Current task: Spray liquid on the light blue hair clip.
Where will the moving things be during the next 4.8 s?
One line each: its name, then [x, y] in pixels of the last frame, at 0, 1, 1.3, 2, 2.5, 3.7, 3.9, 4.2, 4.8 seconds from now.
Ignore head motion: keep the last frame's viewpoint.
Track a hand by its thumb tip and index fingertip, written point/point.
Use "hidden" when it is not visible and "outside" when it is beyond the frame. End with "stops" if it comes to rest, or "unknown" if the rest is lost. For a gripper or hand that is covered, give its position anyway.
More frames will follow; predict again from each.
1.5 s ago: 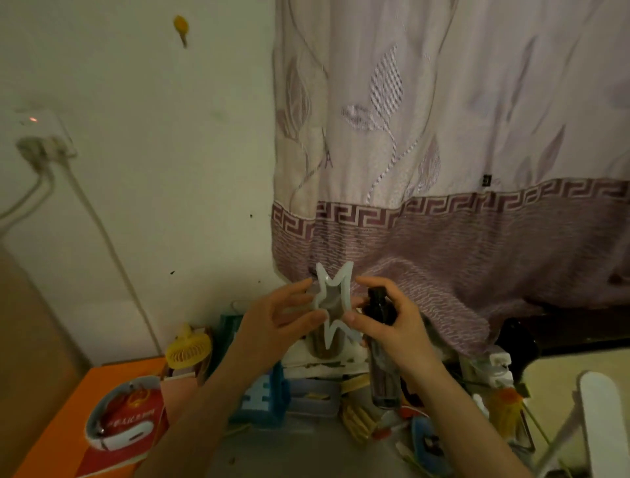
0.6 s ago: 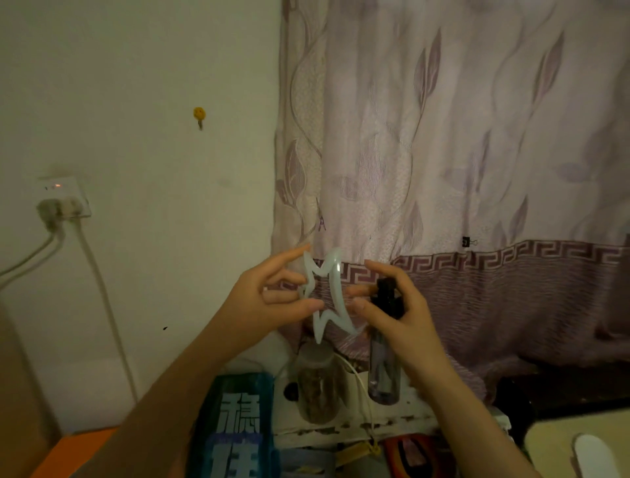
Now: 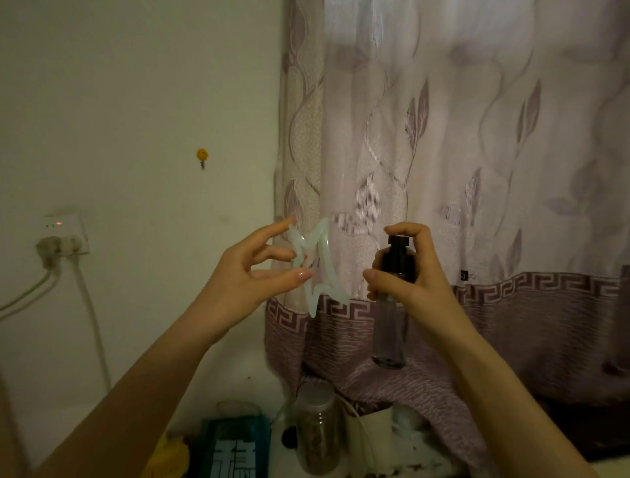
light blue star-shaped hair clip: [317, 266] [329, 266] [318, 260] [307, 248] [311, 256] [329, 292] [324, 300] [324, 303] [305, 286]
spray bottle with black top: [393, 304] [398, 291] [409, 297] [396, 331] [383, 331] [386, 330] [387, 331] [389, 331] [404, 325]
left hand: [307, 275]/[296, 215] [318, 276]/[311, 215] [309, 269]/[297, 211] [302, 255]/[283, 201] [307, 263]/[284, 215] [313, 283]/[301, 222] [315, 284]/[319, 243] [315, 288]/[320, 272] [288, 274]/[289, 266]
right hand: [363, 271]/[384, 234] [364, 245]/[382, 225] [378, 254]/[394, 228] [362, 283]/[380, 271] [355, 289]/[396, 237] [358, 292]/[374, 251] [357, 296]/[369, 251] [358, 299]/[369, 253] [379, 283]/[402, 239]

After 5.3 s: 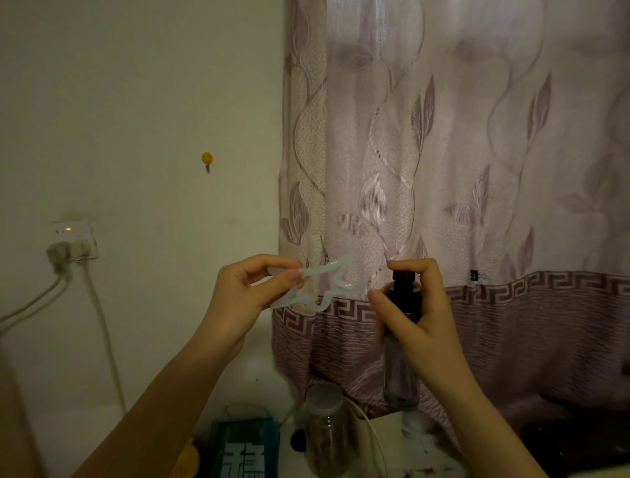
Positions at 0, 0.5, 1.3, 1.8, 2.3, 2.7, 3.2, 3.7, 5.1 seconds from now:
light blue star-shaped hair clip: [315, 285] [314, 288] [312, 286] [328, 302] [339, 311] [343, 319] [343, 328] [302, 303] [344, 355]
spray bottle with black top: [402, 340] [405, 353] [385, 379] [384, 386] [379, 390] [393, 383] [395, 384] [400, 389] [410, 410]
left hand: [298, 274]/[299, 264] [295, 278]/[297, 267] [289, 286]/[290, 277] [303, 306]/[300, 296] [315, 325]/[314, 310] [336, 342]/[323, 285] [344, 354]/[322, 267] [307, 326]/[276, 256] [345, 384]/[317, 304]
right hand: [373, 296]/[387, 272] [380, 299]/[397, 288] [364, 320]/[381, 317] [352, 344]/[393, 278] [353, 343]/[382, 285] [368, 336]/[387, 283] [370, 339]/[383, 286] [377, 336]/[389, 313] [374, 366]/[398, 294]

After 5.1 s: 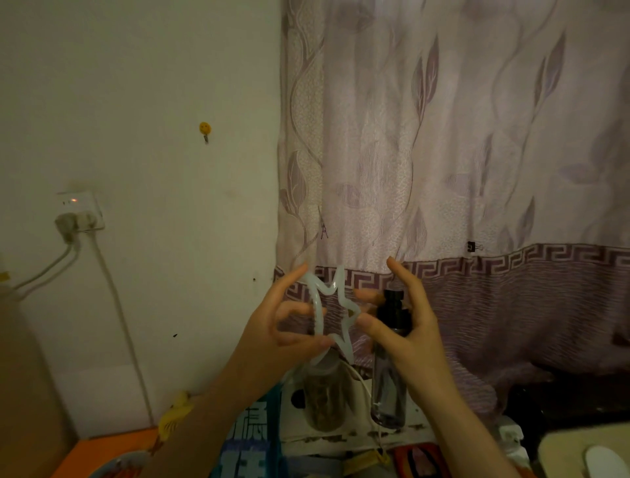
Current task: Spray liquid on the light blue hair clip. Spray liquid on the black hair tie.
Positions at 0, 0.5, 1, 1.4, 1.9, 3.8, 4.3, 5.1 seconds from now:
light blue star-shaped hair clip: [332, 312] [328, 327] [265, 436] outside outside outside outside outside
spray bottle with black top: [390, 360] [386, 375] outside outside outside outside outside outside
left hand: [332, 338]/[308, 266] [327, 353]/[308, 284] [262, 464]/[236, 394] outside outside outside outside outside
right hand: [358, 321]/[385, 257] [353, 337]/[368, 280] [284, 447]/[294, 386] outside/[226, 466] outside outside outside outside

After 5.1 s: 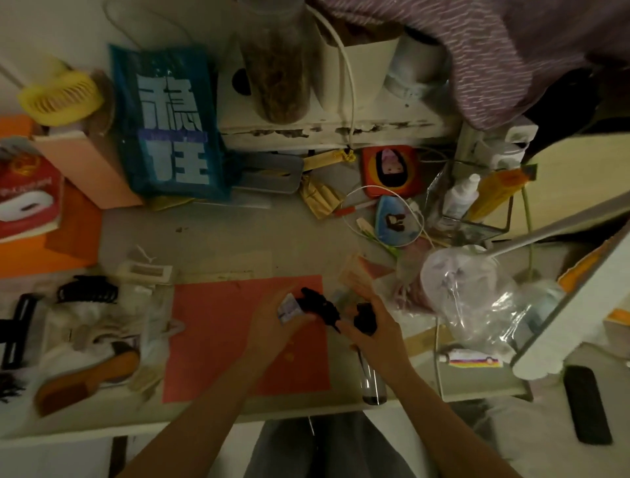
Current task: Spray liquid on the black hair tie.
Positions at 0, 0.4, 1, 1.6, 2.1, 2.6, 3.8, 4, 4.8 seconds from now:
spray bottle with black top: [369, 356] [369, 352] [369, 355] [365, 329] [412, 239] hidden hidden hidden hidden
black flower hair clip: [319, 306] [318, 305] [318, 305] [301, 265] [302, 176] hidden hidden hidden hidden
left hand: [312, 313]/[298, 292] [319, 309]/[314, 284] [321, 308]/[320, 288] [294, 273]/[288, 245] [285, 195]/[283, 115] unknown
right hand: [339, 322]/[354, 295] [340, 319]/[355, 293] [341, 320]/[358, 297] [335, 289]/[355, 257] [340, 189]/[358, 117] unknown

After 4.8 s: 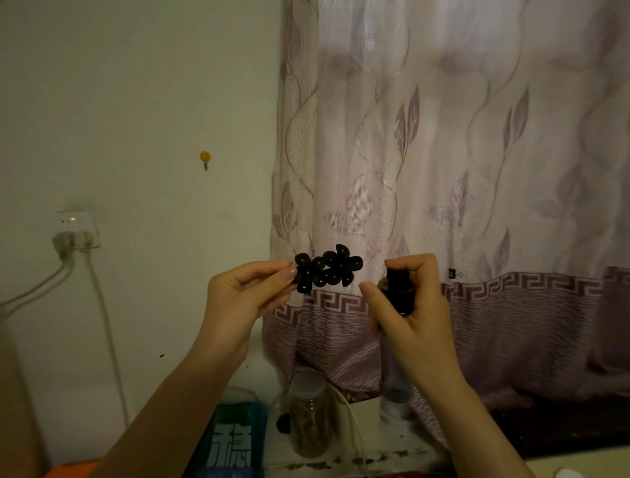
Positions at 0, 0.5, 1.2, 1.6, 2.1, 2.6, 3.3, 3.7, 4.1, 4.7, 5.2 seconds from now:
spray bottle with black top: [397, 336] [402, 329] [383, 344] [400, 335] [396, 353] [396, 365] [386, 378] [378, 380] [383, 383] [389, 381] [382, 398]
black flower hair clip: [327, 269] [325, 266] [331, 270] [327, 279] [338, 305] [336, 342] [330, 360] [325, 355] [319, 345] [300, 327] [305, 327]
left hand: [290, 275]/[293, 262] [290, 271]/[293, 259] [298, 274]/[300, 263] [291, 283]/[294, 271] [298, 310]/[306, 300] [313, 326]/[316, 297] [335, 361]/[333, 320] [345, 380]/[330, 313] [331, 364]/[321, 311] [298, 326]/[302, 292] [303, 319]/[307, 294]
right hand: [365, 286]/[389, 273] [372, 267]/[396, 269] [343, 285]/[365, 282] [365, 292]/[393, 239] [364, 308]/[382, 258] [360, 326]/[370, 279] [345, 338]/[357, 292] [336, 333]/[355, 302] [348, 331]/[360, 296] [358, 325]/[378, 315] [354, 337]/[368, 331]

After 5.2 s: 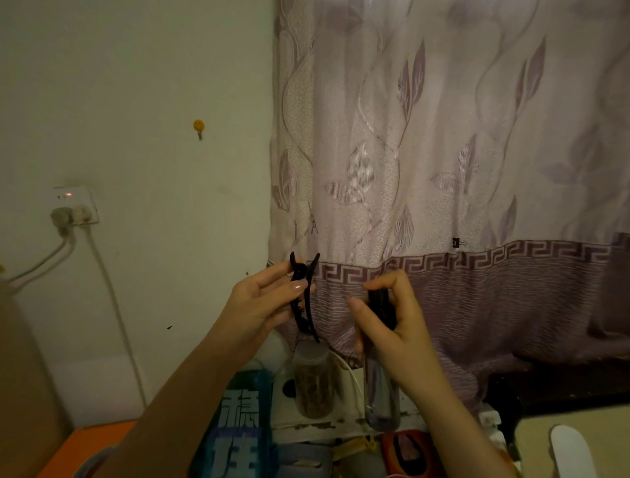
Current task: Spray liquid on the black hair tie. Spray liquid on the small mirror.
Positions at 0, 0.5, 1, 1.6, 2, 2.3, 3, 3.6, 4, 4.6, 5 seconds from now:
spray bottle with black top: [381, 360] [383, 400] outside outside outside outside outside outside outside outside outside
black flower hair clip: [304, 294] [292, 312] [290, 404] outside outside outside outside outside outside outside outside
left hand: [301, 286]/[306, 261] [292, 298]/[300, 281] [287, 384]/[288, 370] outside outside outside outside outside outside outside outside
right hand: [353, 301]/[368, 296] [347, 354]/[360, 310] [313, 429]/[324, 399] outside outside outside outside outside outside outside outside

